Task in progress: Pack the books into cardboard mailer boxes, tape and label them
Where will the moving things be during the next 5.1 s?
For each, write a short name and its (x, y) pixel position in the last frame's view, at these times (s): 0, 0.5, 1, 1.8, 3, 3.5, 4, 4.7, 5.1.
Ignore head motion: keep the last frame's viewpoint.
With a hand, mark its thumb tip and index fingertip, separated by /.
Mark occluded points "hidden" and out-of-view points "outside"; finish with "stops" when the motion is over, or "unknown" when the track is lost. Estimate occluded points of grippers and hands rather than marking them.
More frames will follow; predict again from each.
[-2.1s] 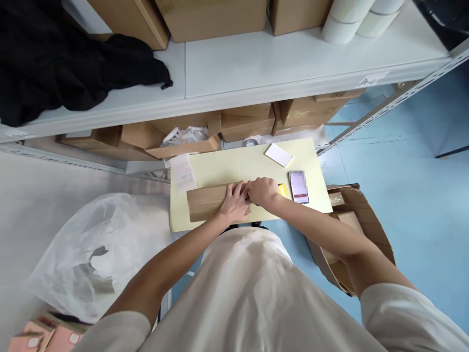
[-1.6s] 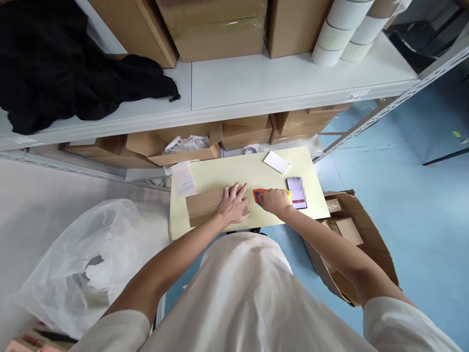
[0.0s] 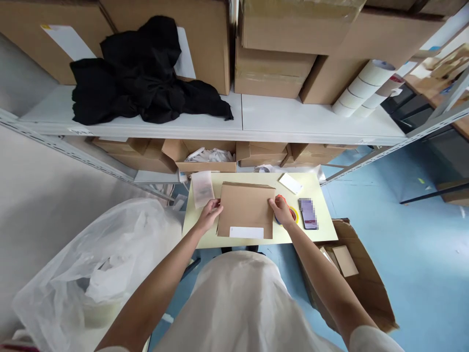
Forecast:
pale pink wrapped book: (202, 188) (202, 188) (202, 188) (202, 188) (202, 188) (202, 188) (203, 187) (245, 194) (256, 205)
left hand: (222, 206)/(222, 201) (220, 210)/(219, 204) (223, 230)/(223, 215) (225, 208)/(224, 208) (237, 228)/(219, 202) (201, 201)/(198, 199) (204, 198)/(198, 193) (219, 195)/(230, 192) (237, 202)/(247, 201)
right hand: (270, 200)/(270, 199) (268, 208)/(267, 204) (263, 232)/(268, 214) (281, 205)/(280, 197) (268, 225)/(265, 190) stops

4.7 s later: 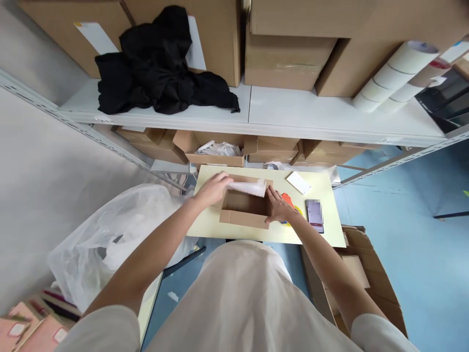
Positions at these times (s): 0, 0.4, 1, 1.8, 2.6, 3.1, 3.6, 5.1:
orange and blue tape dispenser: (290, 206) (290, 206) (290, 206) (290, 206) (290, 206) (290, 206) (287, 204) (258, 195)
pale pink wrapped book: (246, 188) (257, 201) (250, 202) (247, 202) hidden hidden hidden hidden
left hand: (219, 187)/(232, 185) (238, 196)/(249, 195) (235, 201)/(242, 193) (221, 231)/(230, 203) (226, 204)/(220, 194) (242, 213)/(242, 195) (241, 214)/(242, 196) (236, 193)/(236, 196)
right hand: (265, 224)/(266, 188) (267, 224)/(267, 188) (267, 224)/(267, 188) (270, 228)/(262, 209) (267, 206)/(261, 190) (271, 209)/(270, 196) (284, 209)/(283, 208) (257, 187)/(269, 194)

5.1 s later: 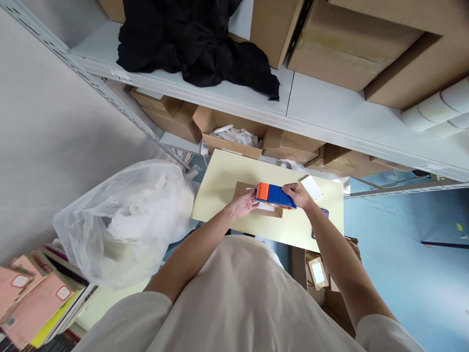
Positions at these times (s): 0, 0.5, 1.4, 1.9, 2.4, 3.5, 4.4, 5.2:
orange and blue tape dispenser: (276, 196) (271, 197) (274, 198) (275, 199) (294, 201) (313, 213) (301, 209) (298, 211)
left hand: (255, 189)/(254, 192) (255, 188)/(251, 195) (234, 192)/(232, 187) (246, 214)/(235, 181) (244, 211)/(252, 182) (283, 221)/(288, 201) (256, 204)/(246, 179) (241, 195)/(236, 184)
right hand: (280, 188)/(290, 197) (276, 189)/(286, 198) (279, 192)/(288, 203) (279, 192)/(286, 203) (293, 196)/(304, 206) (308, 209)/(313, 217) (293, 210)/(297, 214) (281, 201)/(282, 197)

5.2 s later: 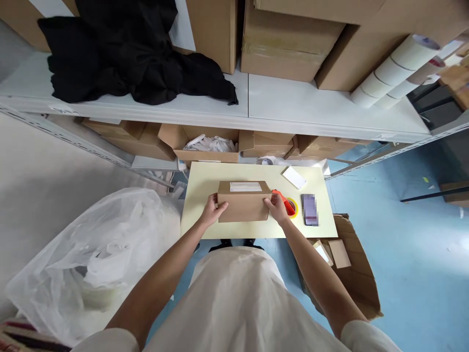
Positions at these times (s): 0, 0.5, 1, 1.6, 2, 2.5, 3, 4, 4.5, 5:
brown cardboard mailer box: (244, 200) (238, 201) (239, 199) (252, 199) (254, 200) (254, 200) (256, 203) (247, 204) (242, 205) (254, 186)
orange and blue tape dispenser: (286, 204) (286, 204) (285, 202) (290, 201) (294, 207) (294, 207) (282, 231) (275, 229) (271, 224) (275, 191)
left hand: (226, 202)/(219, 192) (223, 197)/(219, 190) (252, 208)/(252, 186) (271, 189)/(268, 176) (290, 197)/(285, 198) (278, 194)/(274, 192) (261, 196)/(257, 195) unknown
right hand: (266, 199)/(267, 194) (258, 197)/(258, 196) (276, 210)/(281, 203) (285, 214)/(285, 214) (293, 219)/(290, 220) (292, 209)/(285, 217) (277, 229)/(271, 234) (271, 229)/(264, 233) (268, 221)/(262, 222) (276, 185)/(270, 189)

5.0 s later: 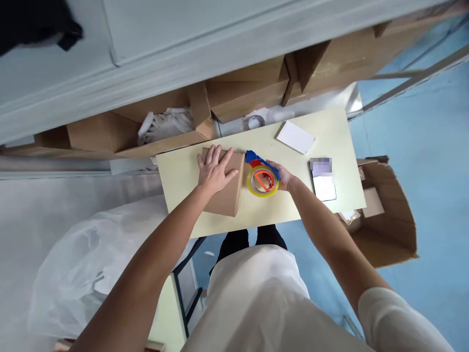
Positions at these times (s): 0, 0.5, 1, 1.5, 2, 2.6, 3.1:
brown cardboard mailer box: (222, 182) (217, 194) (218, 199) (209, 190) (205, 195) (205, 197) (204, 180)
orange and blue tape dispenser: (262, 175) (265, 207) (271, 233) (261, 191) (257, 181) (255, 214) (249, 161)
left hand: (236, 171)/(232, 149) (236, 177)/(224, 154) (235, 182)/(218, 155) (205, 184)/(179, 169) (221, 194)/(205, 163) (218, 187)/(198, 163) (225, 182)/(209, 152)
right hand: (266, 160)/(258, 168) (264, 193)/(258, 198) (272, 217)/(265, 224) (267, 180)/(258, 188) (259, 169)/(252, 178) (264, 199)/(253, 208) (252, 150)/(246, 158)

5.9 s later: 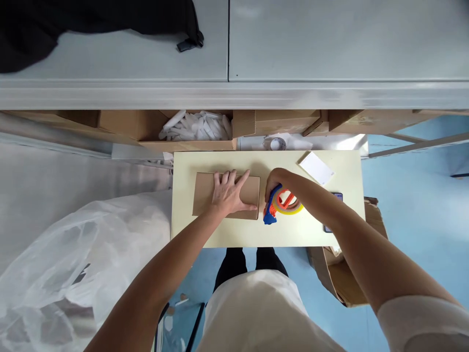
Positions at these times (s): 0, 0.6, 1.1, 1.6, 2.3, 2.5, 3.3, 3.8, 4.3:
brown cardboard mailer box: (226, 196) (230, 192) (230, 192) (230, 191) (232, 192) (243, 201) (249, 204) (240, 210) (240, 210)
orange and blue tape dispenser: (281, 202) (302, 216) (415, 32) (400, 4) (406, 9) stops
left hand: (253, 208)/(246, 171) (221, 215)/(195, 192) unknown
right hand: (257, 175)/(262, 182) (327, 243)/(309, 217) (401, 94)/(439, 23) (362, 42)/outside (253, 223)/(258, 193) unknown

